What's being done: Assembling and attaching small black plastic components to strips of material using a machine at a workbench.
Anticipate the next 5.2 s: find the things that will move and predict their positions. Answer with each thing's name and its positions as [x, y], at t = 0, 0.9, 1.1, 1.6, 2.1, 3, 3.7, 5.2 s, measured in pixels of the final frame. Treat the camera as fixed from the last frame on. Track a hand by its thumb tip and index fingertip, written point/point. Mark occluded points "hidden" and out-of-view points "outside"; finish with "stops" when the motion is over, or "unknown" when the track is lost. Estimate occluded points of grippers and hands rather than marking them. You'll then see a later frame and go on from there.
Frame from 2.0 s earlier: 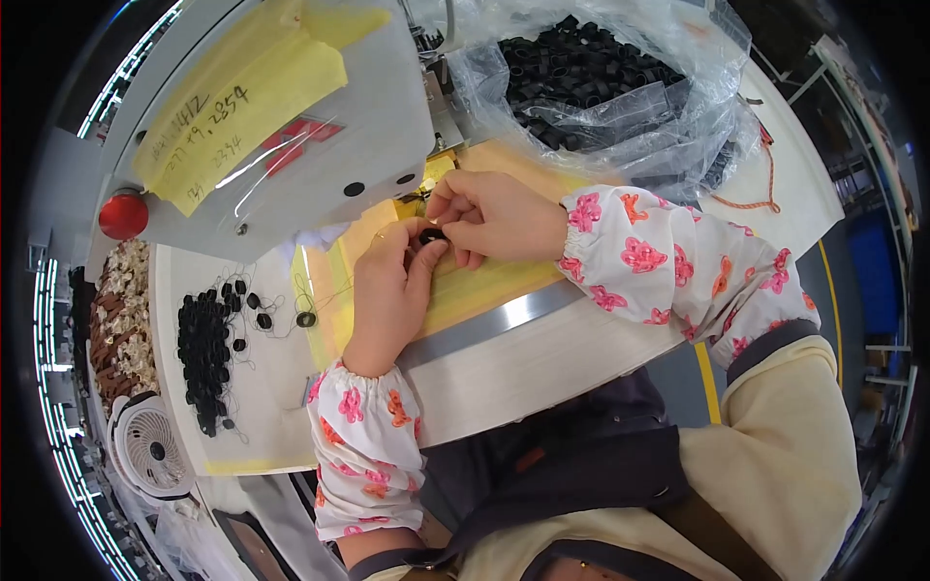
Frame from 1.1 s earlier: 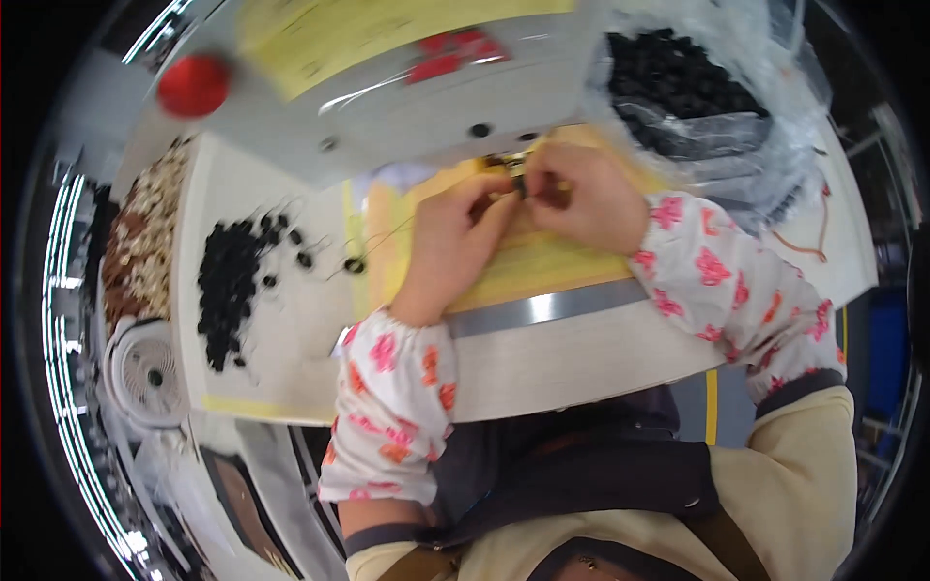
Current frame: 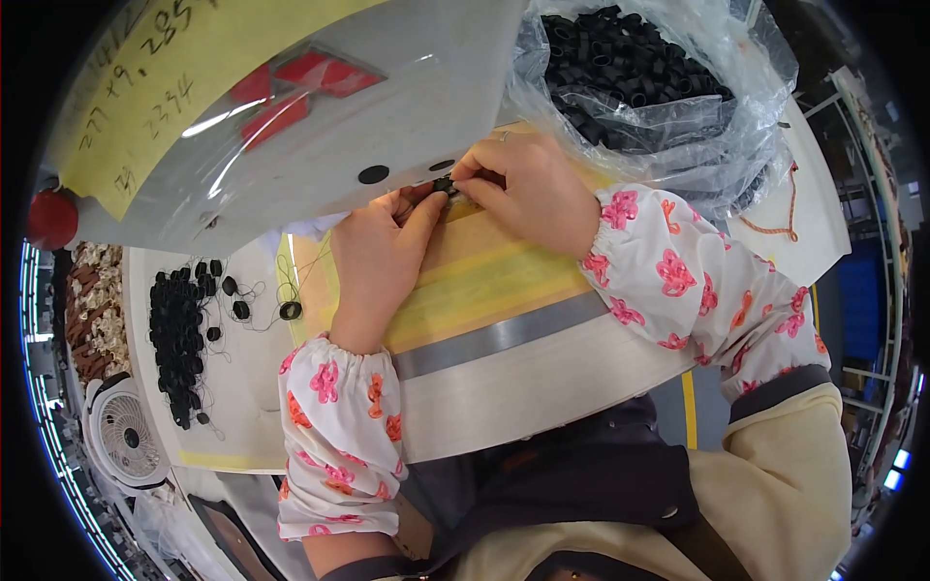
small black loop: hidden hidden hidden hidden hidden [451, 208] [443, 185] [449, 177]
left hand: [439, 195]/[425, 195] [437, 188]/[421, 193] [433, 189]/[417, 196] [426, 186]/[416, 196] [427, 213]/[425, 203] [435, 225]/[436, 206] [434, 193]/[424, 196] [429, 187]/[417, 197]
right hand: [465, 184]/[467, 173] [470, 176]/[486, 166] [463, 176]/[478, 167] [460, 177]/[478, 167] [456, 184]/[479, 169] [456, 212]/[463, 196] [463, 184]/[465, 174] [469, 174]/[479, 165]

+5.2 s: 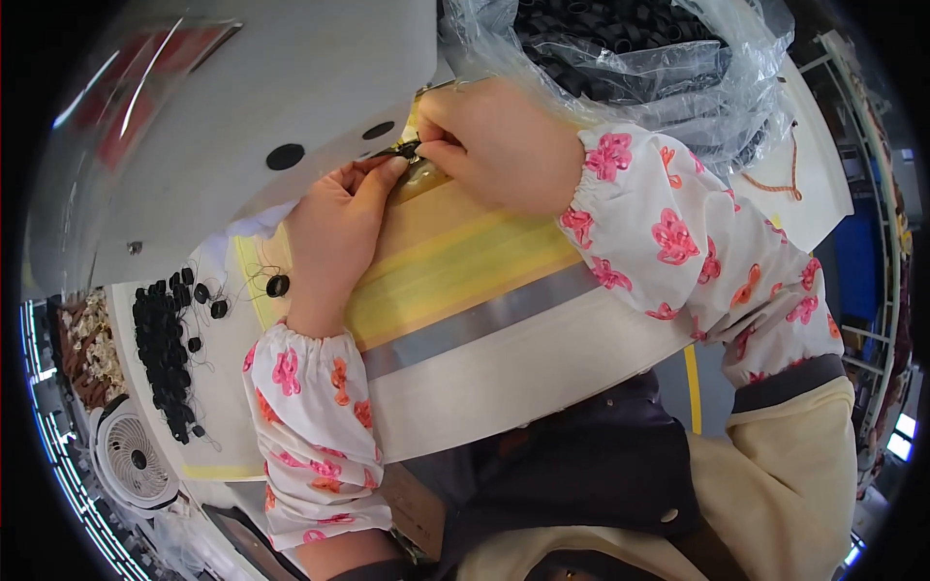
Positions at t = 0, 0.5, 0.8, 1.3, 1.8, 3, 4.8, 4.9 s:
small black loop: [408, 150] [394, 188] [291, 245] [287, 249] [283, 256] stops
small black loop: hidden hidden hidden hidden [414, 189] [416, 220] [409, 179] [410, 178]
left hand: [388, 163]/[380, 174] [368, 207]/[348, 240] [259, 244]/[262, 262] [381, 176]/[362, 174] [392, 200]/[396, 201] [398, 219]/[401, 214] [408, 199]/[398, 187] [402, 199]/[391, 189]
right hand: [431, 144]/[442, 132] [417, 153]/[437, 137] outside outside [425, 209]/[405, 175] [435, 221]/[441, 210] [433, 193]/[429, 166] [433, 189]/[430, 162]

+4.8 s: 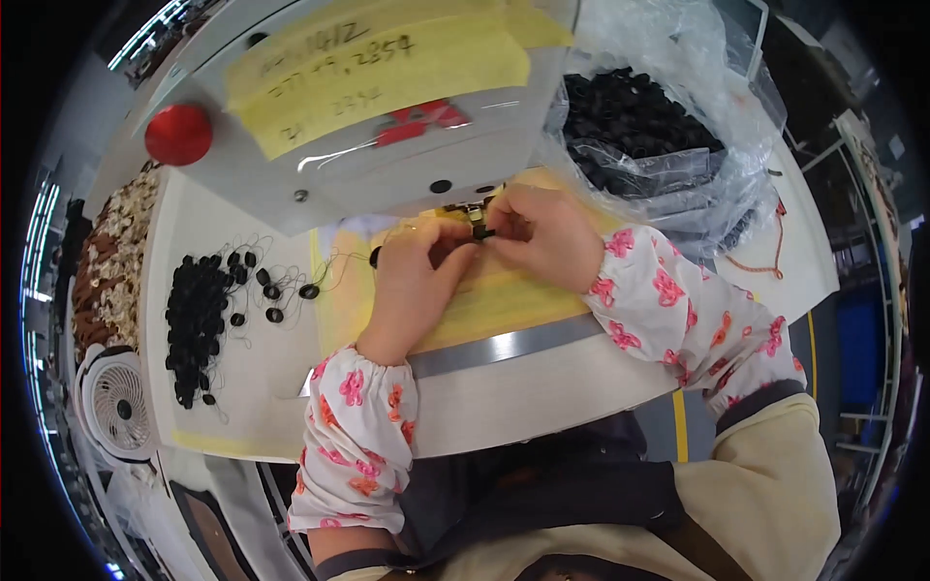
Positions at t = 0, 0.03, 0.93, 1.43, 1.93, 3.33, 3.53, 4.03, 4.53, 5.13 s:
small black loop: [481, 231] [482, 231] [482, 212] [481, 217] [483, 212] hidden hidden hidden hidden hidden
small black loop: hidden hidden hidden hidden hidden [485, 246] [478, 237] [476, 218] [479, 216] [473, 211]
left hand: [479, 246]/[470, 236] [474, 245]/[464, 236] [474, 221]/[458, 221] [474, 223]/[457, 225] [476, 219]/[453, 226] [462, 240]/[462, 237] [468, 247]/[467, 235] [462, 230]/[448, 230] [468, 223]/[454, 228] [464, 215]/[451, 220]
right hand: [497, 246]/[498, 224] [497, 243]/[499, 222] [497, 214]/[502, 207] [498, 213]/[502, 203] [497, 210]/[507, 206] [492, 252]/[497, 238] [485, 240]/[493, 229] [498, 217]/[501, 208] [498, 214]/[505, 210] [491, 210]/[500, 202]

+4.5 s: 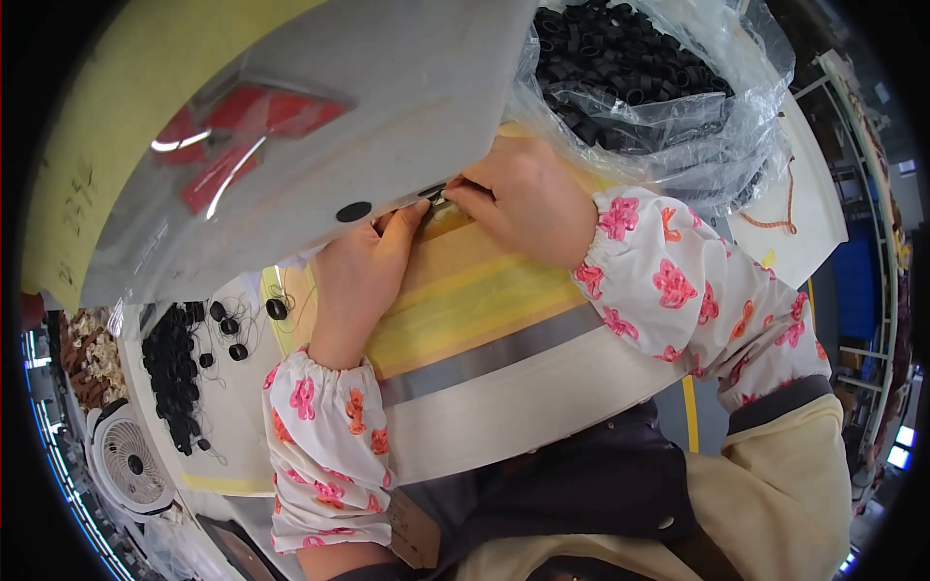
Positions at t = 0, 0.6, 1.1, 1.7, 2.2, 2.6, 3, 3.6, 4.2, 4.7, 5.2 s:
small black loop: [433, 195] [425, 190] [427, 183] [326, 275] hidden hidden hidden hidden hidden hidden hidden
left hand: [422, 205]/[409, 211] [415, 196]/[403, 202] [418, 192]/[407, 204] [299, 263]/[297, 294] [388, 230]/[378, 211] [398, 224]/[389, 216] [403, 226]/[389, 215] [393, 220]/[381, 208] [392, 222]/[379, 210] [388, 222]/[376, 211] [400, 220]/[386, 208]
right hand: [455, 189]/[463, 183] [446, 185]/[456, 174] [452, 182]/[465, 171] outside unknown

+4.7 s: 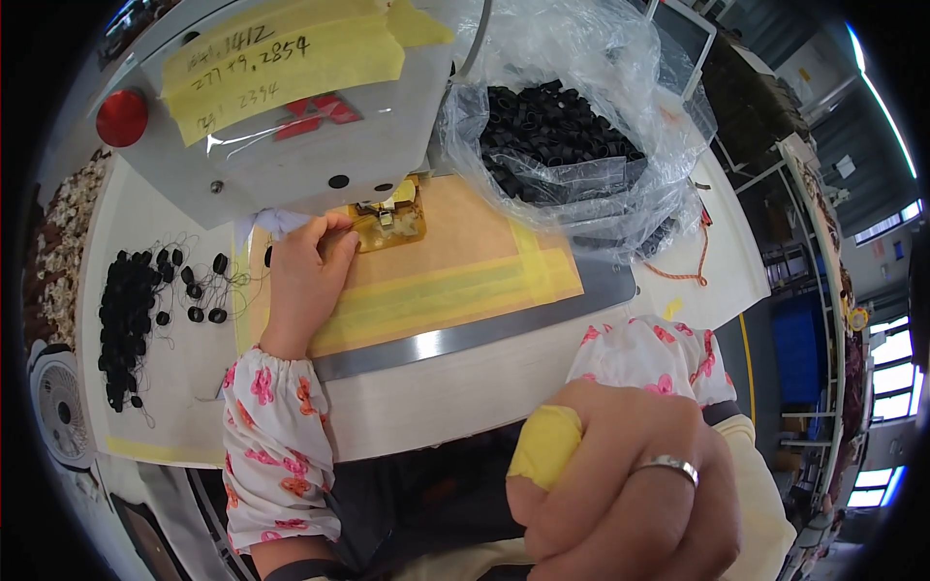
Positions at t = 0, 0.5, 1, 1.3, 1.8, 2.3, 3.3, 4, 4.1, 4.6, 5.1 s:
small black loop: hidden hidden hidden [504, 161] [393, 256] [392, 235] [392, 217] [380, 213] [386, 211] [392, 220] hidden
left hand: [353, 235]/[345, 225] [363, 235]/[354, 225] [363, 230]/[364, 224] [365, 239]/[366, 236] [399, 260]/[391, 255] [390, 243]/[382, 240] [384, 219]/[371, 227] [375, 219]/[361, 229] [381, 215]/[366, 227] [385, 264]/[389, 252] [384, 252]/[386, 247]
right hand: outside [411, 238]/[396, 265] [591, 139]/[576, 130] [514, 168]/[500, 150] [404, 263]/[391, 243] [405, 242]/[407, 226] [412, 210]/[420, 204] [408, 211]/[420, 204] [405, 212]/[420, 204] [398, 236]/[414, 221] [401, 317]/[396, 310]

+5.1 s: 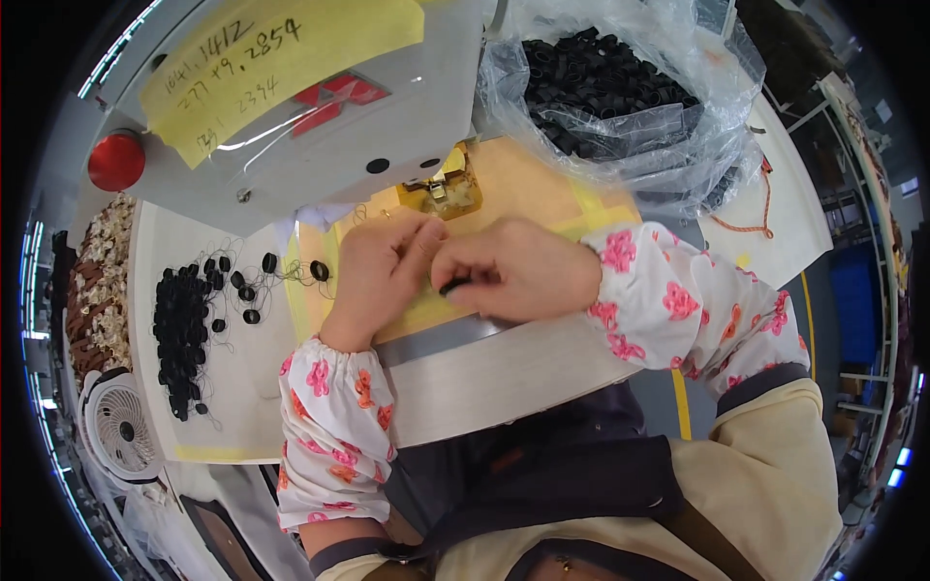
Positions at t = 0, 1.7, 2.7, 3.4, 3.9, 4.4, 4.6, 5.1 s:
small black loop: hidden hidden [347, 255] [332, 248] [312, 270] [293, 291] stops
small black loop: [453, 285] [440, 189] [451, 178] [346, 242] [355, 229] stops
left hand: [431, 228]/[434, 222] [431, 196]/[413, 217] [444, 196]/[428, 199] [319, 227]/[328, 242] [315, 236]/[304, 221] [437, 201]/[418, 189] [442, 202]/[423, 194] [445, 200]/[432, 194]
right hand: [458, 294]/[451, 287] [458, 188]/[465, 181] [475, 181]/[485, 177] unknown

